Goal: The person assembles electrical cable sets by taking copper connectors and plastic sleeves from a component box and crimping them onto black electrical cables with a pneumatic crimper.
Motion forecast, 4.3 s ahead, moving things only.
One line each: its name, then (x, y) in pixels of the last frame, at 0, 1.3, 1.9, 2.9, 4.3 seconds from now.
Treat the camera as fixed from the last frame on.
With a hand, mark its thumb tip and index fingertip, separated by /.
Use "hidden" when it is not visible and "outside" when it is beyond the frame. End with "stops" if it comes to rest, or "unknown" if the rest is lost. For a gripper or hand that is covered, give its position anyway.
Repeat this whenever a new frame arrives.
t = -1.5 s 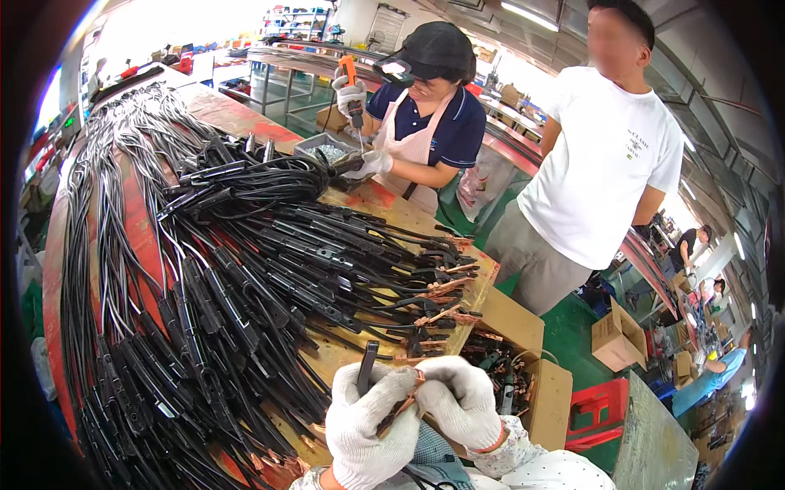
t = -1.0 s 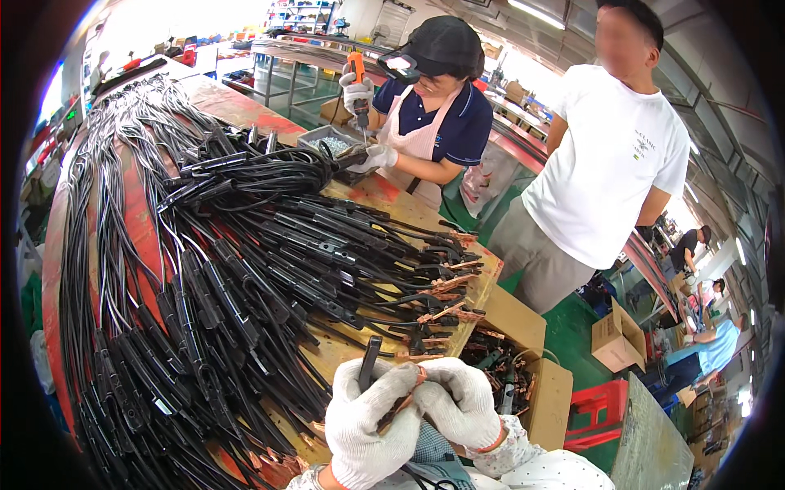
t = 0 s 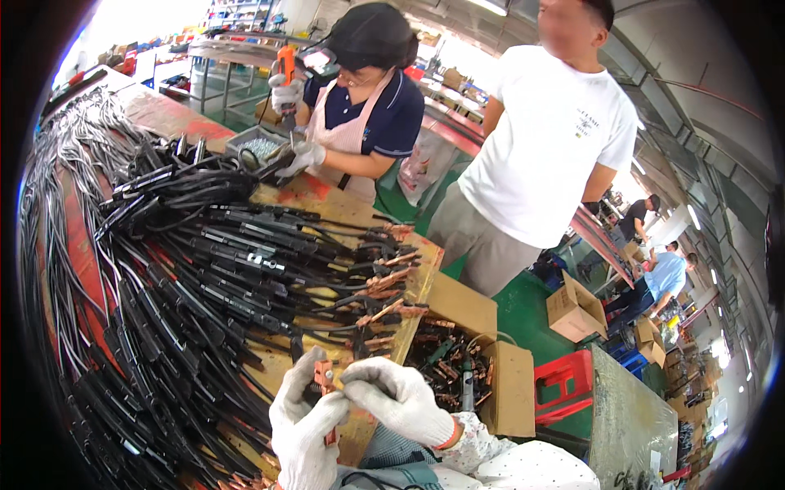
copper clamp with black lever: (321, 382) (321, 383) (317, 392) (327, 431) outside
left hand: (337, 400)/(315, 354) (353, 406)/(311, 353) (355, 408)/(314, 355) (350, 450)/(318, 406) outside
right hand: (346, 389)/(343, 376) (324, 420)/(318, 403) (326, 420)/(320, 409) (336, 400)/(333, 390) (345, 400)/(320, 412)

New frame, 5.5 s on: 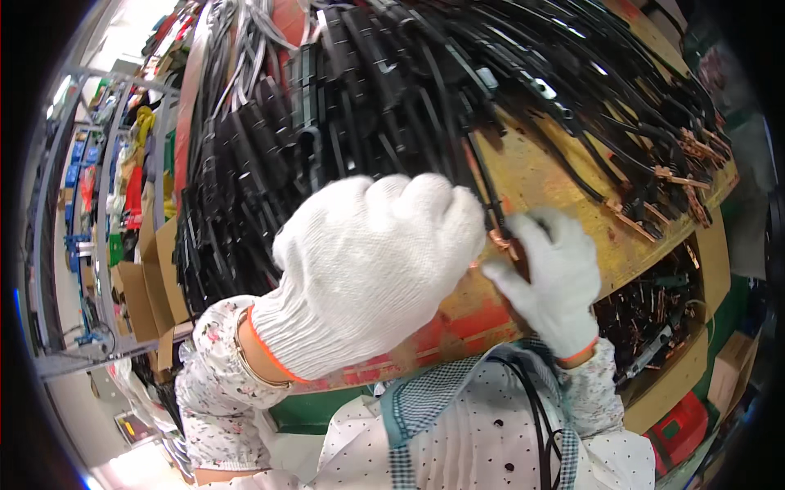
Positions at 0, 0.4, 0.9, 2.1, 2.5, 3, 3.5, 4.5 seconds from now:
left hand: (450, 241)/(445, 227) (483, 217)/(494, 198) (511, 200)/(501, 177) unknown
right hand: (501, 263)/(519, 228) (512, 257)/(520, 246) (527, 213)/(542, 215) (594, 299)/(608, 299) (650, 319)/(648, 316) (667, 253)/(678, 251) (671, 255)/(681, 255) (622, 274)/(644, 249)

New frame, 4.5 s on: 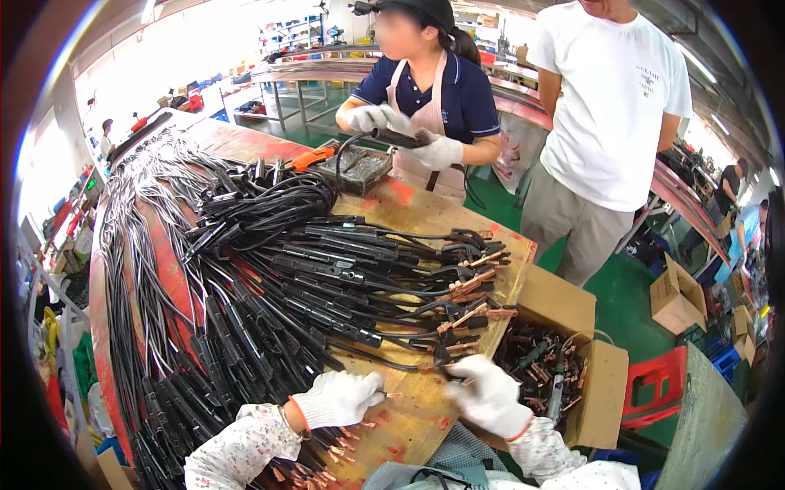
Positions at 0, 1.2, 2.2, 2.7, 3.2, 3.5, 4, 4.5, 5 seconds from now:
pneumatic driver tool: (556, 394) (556, 394) (556, 394) (556, 394) (556, 394) (556, 394) (556, 394) (556, 394) (572, 381)
copper clamp with black lever: (456, 377) (408, 402) (410, 399) (401, 403) (407, 395) (406, 392) (405, 391) (405, 396) (405, 388)
black cable with plastic sleeve: (294, 358) (289, 346) (306, 352) (307, 349) (304, 346) (300, 344) (294, 342) (294, 341) (290, 337)
left hand: (377, 402)/(370, 390) (382, 401)/(377, 404) (391, 399)/(384, 404) (388, 402)/(383, 408) (389, 397)/(376, 396) (385, 397)/(374, 394) (384, 400)/(372, 397) (379, 408)/(382, 382) (387, 395)/(387, 378)
right hand: (458, 387)/(462, 364) (403, 408)/(404, 389) (399, 406)/(397, 385) (392, 410)/(391, 392) (398, 404)/(396, 387) (396, 400)/(394, 381) (394, 401)/(390, 381) (541, 407)/(568, 390) (566, 378)/(565, 367)

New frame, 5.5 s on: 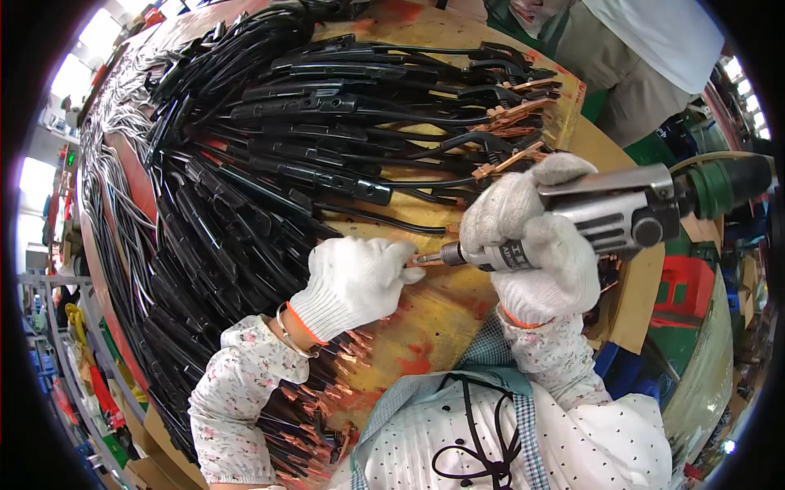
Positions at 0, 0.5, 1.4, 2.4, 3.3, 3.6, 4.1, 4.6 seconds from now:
pneumatic driver tool: (607, 214) (563, 229) (587, 264) (601, 266) (599, 286) stops
copper clamp with black lever: (426, 260) (433, 266) (434, 267) (484, 202) (471, 227) stops
black cable with plastic sleeve: hidden hidden hidden hidden (268, 244) (278, 233) (284, 233) (288, 233)
left hand: (411, 273)/(399, 259) (417, 278)/(398, 269) (412, 278)/(402, 266) (439, 288)/(446, 230) (374, 292)/(352, 280) (387, 275)/(379, 264) (386, 288)/(383, 278) (395, 287)/(389, 277)
right hand: (543, 235)/(534, 225) (499, 248)/(529, 184) (470, 289)/(497, 234) (591, 273)/(608, 262) (399, 276)/(405, 261) (403, 275)/(417, 265) (401, 292)/(421, 288) (412, 296)/(421, 291)

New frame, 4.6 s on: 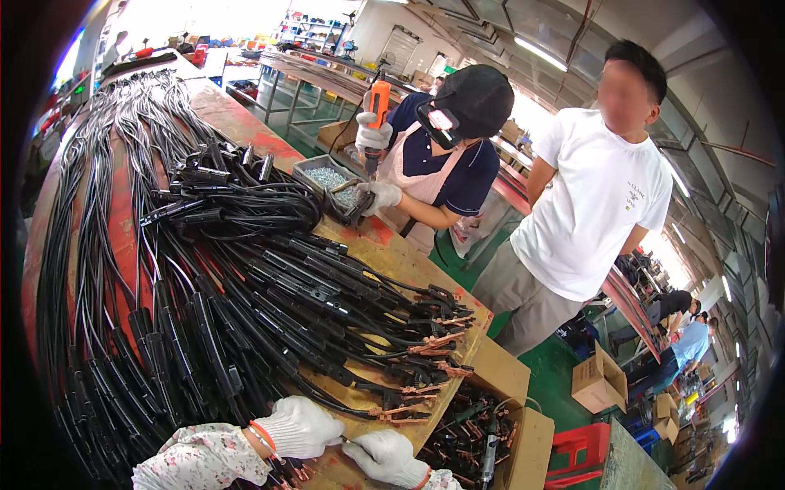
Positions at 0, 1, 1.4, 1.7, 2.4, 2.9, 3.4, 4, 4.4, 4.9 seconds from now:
copper clamp with black lever: hidden hidden hidden hidden (461, 443) (409, 436) (394, 440) (381, 458) (346, 471) (391, 465)
left hand: (328, 443)/(322, 435) (340, 449)/(343, 442) (347, 450)/(350, 445) (342, 454)/(349, 452) (355, 451)/(357, 444) (356, 449)/(362, 440) (342, 441)/(339, 439) (346, 444)/(340, 437) (339, 443)/(336, 437) (352, 442)/(348, 436)
right hand: (344, 451)/(349, 450) (414, 458)/(434, 450) (415, 456)/(433, 447) (416, 452)/(426, 445) (489, 429)/(472, 431) (419, 442)/(404, 431) (391, 450)/(393, 435) (383, 448)/(378, 432) (343, 441)/(344, 437) (396, 444)/(393, 441)

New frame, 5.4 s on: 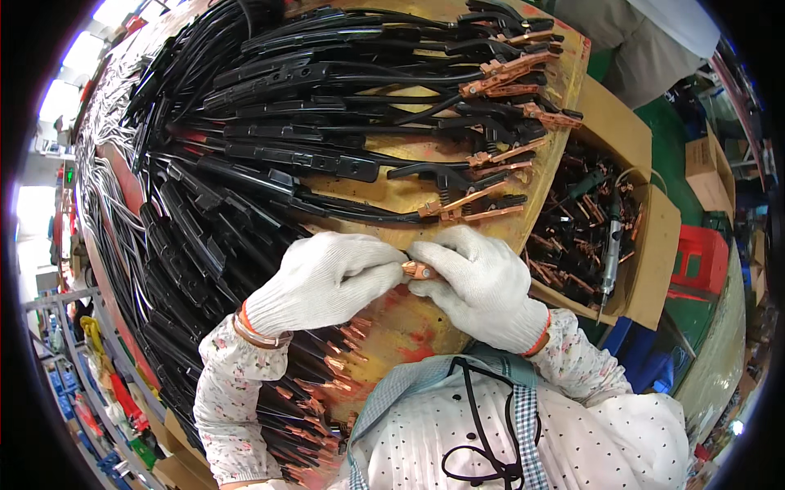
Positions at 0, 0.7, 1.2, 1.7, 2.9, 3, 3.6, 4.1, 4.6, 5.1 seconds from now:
pneumatic driver tool: (612, 251) (612, 251) (612, 251) (612, 251) (590, 232) (588, 236) (562, 289) (546, 345) (631, 225) hidden
copper clamp with black lever: (420, 269) (413, 281) (405, 272) (407, 270) (427, 252) (429, 251) (439, 254) (440, 253) (439, 244) (438, 168)
black cable with plastic sleeve: (233, 214) (239, 218) (235, 215) (241, 217) (253, 219) (252, 219) (265, 218) (265, 216) (237, 224) (250, 181)
left hand: (397, 274)/(395, 270) (390, 286)/(384, 297) (368, 288)/(369, 273) (377, 288)/(372, 272) (405, 269)/(389, 261) (403, 270)/(389, 261) (410, 272)/(395, 265) (406, 271)/(400, 260) (402, 256)/(405, 237) (404, 197)/(404, 158)
right hand: (419, 291)/(421, 254) (415, 292)/(413, 262) (405, 284)/(410, 261) (414, 291)/(409, 262) (505, 235)/(475, 190) (499, 237)/(471, 183) (479, 313)/(504, 228) (465, 333)/(494, 246) (608, 218)/(605, 215) (591, 222)/(608, 205)

